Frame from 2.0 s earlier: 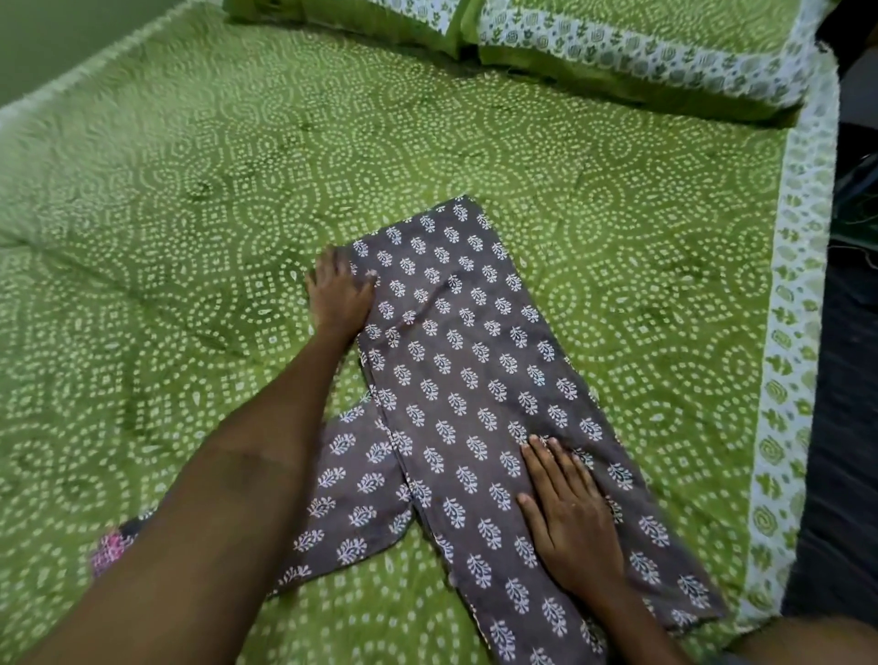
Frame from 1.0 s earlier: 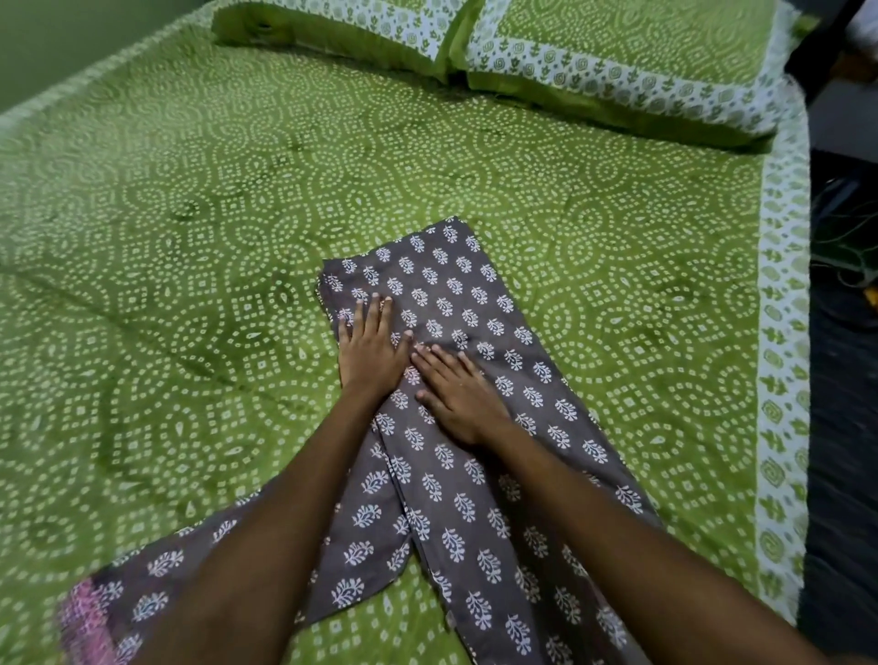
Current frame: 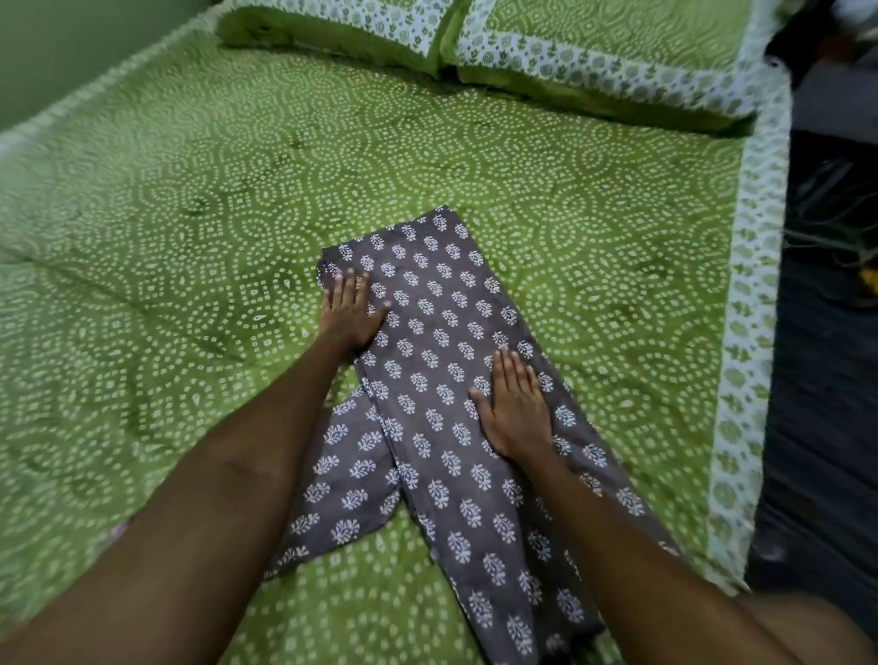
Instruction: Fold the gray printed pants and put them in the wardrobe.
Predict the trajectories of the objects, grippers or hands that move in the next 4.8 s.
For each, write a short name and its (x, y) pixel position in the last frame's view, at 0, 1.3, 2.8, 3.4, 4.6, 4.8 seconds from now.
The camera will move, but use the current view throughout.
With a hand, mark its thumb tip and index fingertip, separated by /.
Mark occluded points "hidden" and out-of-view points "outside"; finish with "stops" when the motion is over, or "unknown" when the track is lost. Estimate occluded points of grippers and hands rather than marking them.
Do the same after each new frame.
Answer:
gray printed garment: (450, 404) (477, 427) (475, 401) (461, 392) (452, 397) (455, 399)
left hand: (387, 300)/(361, 273) (414, 420)/(392, 386) (421, 495)/(424, 445) (552, 443)/(538, 390) (538, 403)/(527, 377) (555, 418)/(560, 385)
right hand: (471, 380)/(498, 345) (457, 520)/(486, 452) (584, 407)/(592, 384) (574, 411)/(596, 372) (575, 449)/(564, 414) (567, 481)/(566, 426)

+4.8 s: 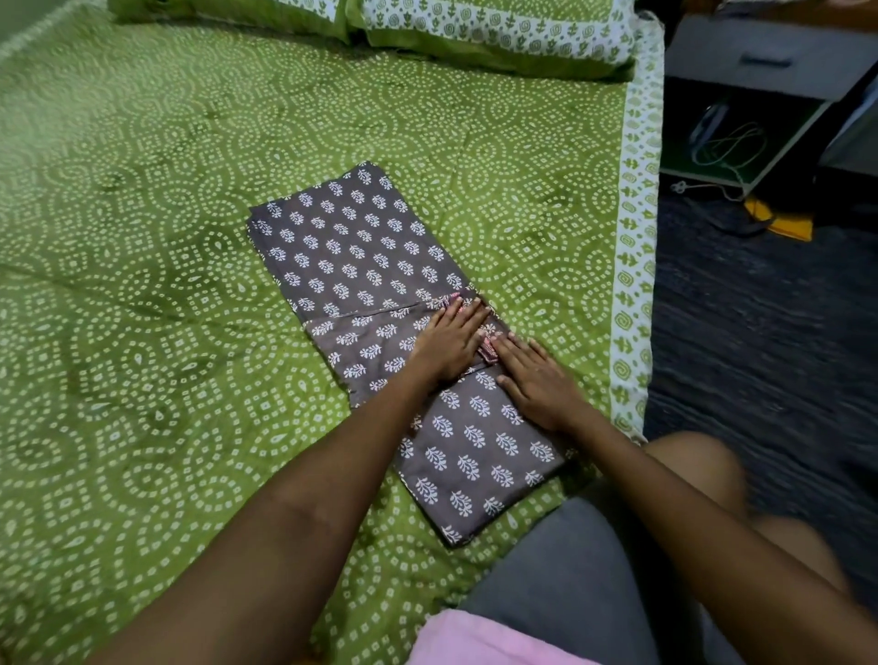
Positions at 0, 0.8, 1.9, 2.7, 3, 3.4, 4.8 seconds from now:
gray printed garment: (401, 343) (403, 347) (378, 341) (381, 366) stops
left hand: (481, 331)/(485, 306) (443, 527)/(455, 476) (341, 420)/(311, 403) (346, 423)/(327, 416) (318, 408)/(308, 403) (314, 416)/(303, 403) (315, 456)/(329, 386)
right hand: (492, 375)/(492, 337) (566, 410)/(545, 400) (483, 413)/(499, 413) (474, 402)/(480, 400) (475, 376)/(474, 390) (484, 379)/(492, 372) (468, 429)/(453, 367)

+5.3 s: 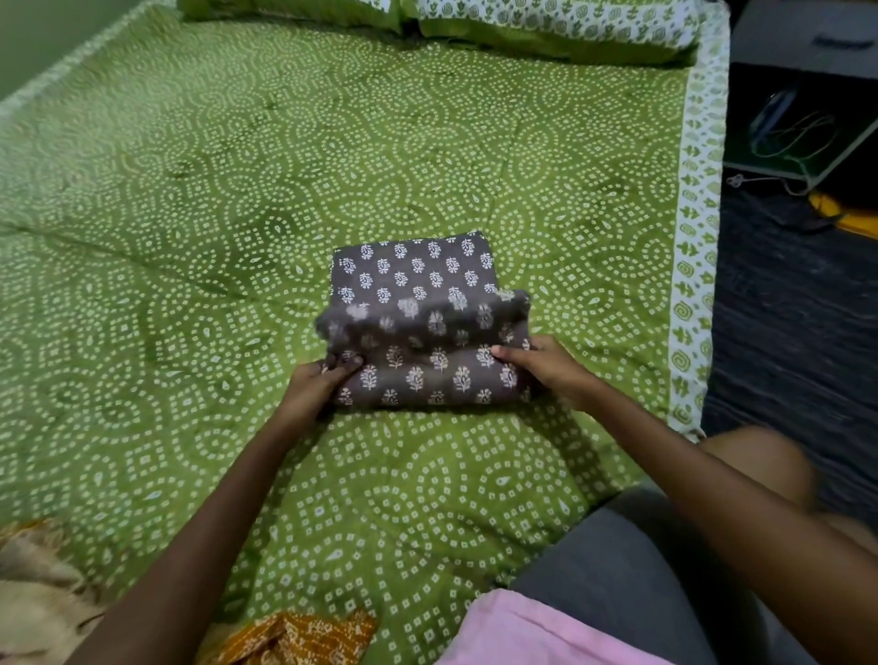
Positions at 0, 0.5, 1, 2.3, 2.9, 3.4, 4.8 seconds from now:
gray printed garment: (423, 322) (422, 323) (418, 337) (419, 345) (416, 344) (418, 344) (418, 351)
left hand: (362, 367)/(359, 368) (356, 356)/(353, 368) (357, 369)/(358, 393) (375, 364)/(376, 335) (347, 393)/(361, 348) (323, 326)/(342, 353) (395, 331)/(336, 321)
right hand: (490, 359)/(489, 358) (499, 368)/(516, 369) (510, 371)/(515, 372) (496, 357)/(486, 322) (483, 382)/(464, 344) (484, 308)/(481, 315) (474, 319)/(503, 297)

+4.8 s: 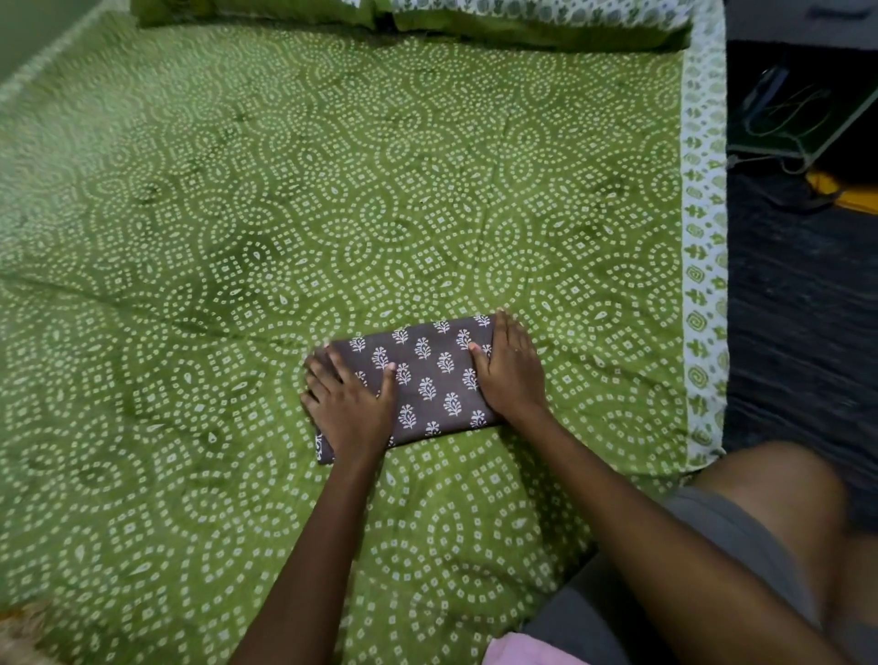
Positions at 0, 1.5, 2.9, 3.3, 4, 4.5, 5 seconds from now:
gray printed garment: (418, 381) outside hidden hidden hidden hidden hidden
left hand: (392, 364)/(328, 355) outside unknown
right hand: (476, 343)/(505, 315) outside unknown

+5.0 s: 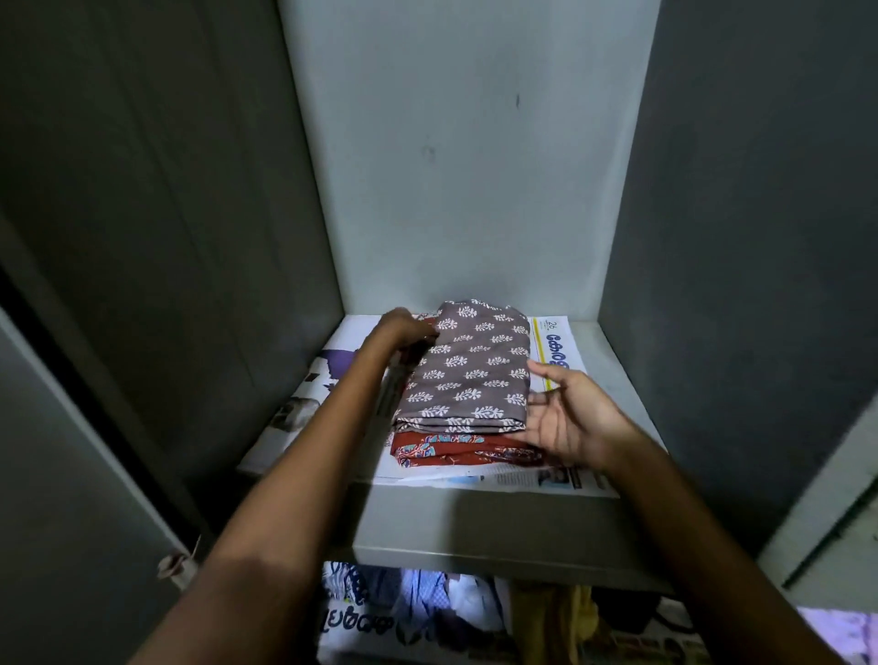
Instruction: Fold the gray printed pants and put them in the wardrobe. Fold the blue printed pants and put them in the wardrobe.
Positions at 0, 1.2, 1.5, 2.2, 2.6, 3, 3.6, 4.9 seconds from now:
left hand: (440, 333)/(416, 336) (437, 342)/(425, 318) (470, 366)/(443, 349) (465, 414)/(451, 387) outside outside unknown
right hand: (520, 369)/(497, 388) (495, 330)/(506, 300) (468, 348)/(476, 324) (494, 442)/(492, 399) outside outside unknown

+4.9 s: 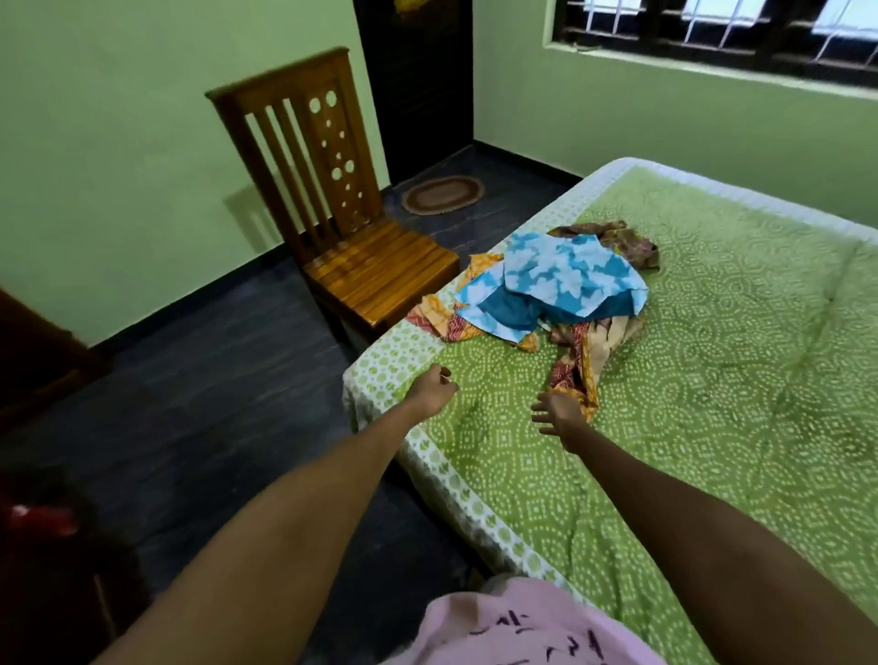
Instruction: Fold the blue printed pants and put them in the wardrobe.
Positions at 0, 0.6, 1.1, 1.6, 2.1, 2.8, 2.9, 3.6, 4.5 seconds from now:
blue floral printed garment: (556, 281) (556, 281) (556, 281) (549, 274) (523, 321) (517, 335) (512, 331) (492, 315) (546, 267)
left hand: (455, 384)/(446, 379) (490, 289)/(486, 287) (498, 300)/(496, 300) (512, 272)/(507, 282) (493, 322)/(492, 327) (513, 277)/(508, 279) (500, 295)/(496, 299) (489, 240)/(489, 257) (513, 140)/(510, 146)
right hand: (541, 399)/(536, 404) (517, 298)/(518, 304) (538, 295)/(551, 282) (538, 270)/(535, 277) (514, 339)/(513, 345) (559, 295)/(559, 302) (536, 319)/(533, 324) (536, 283)/(533, 299) (750, 202)/(721, 205)

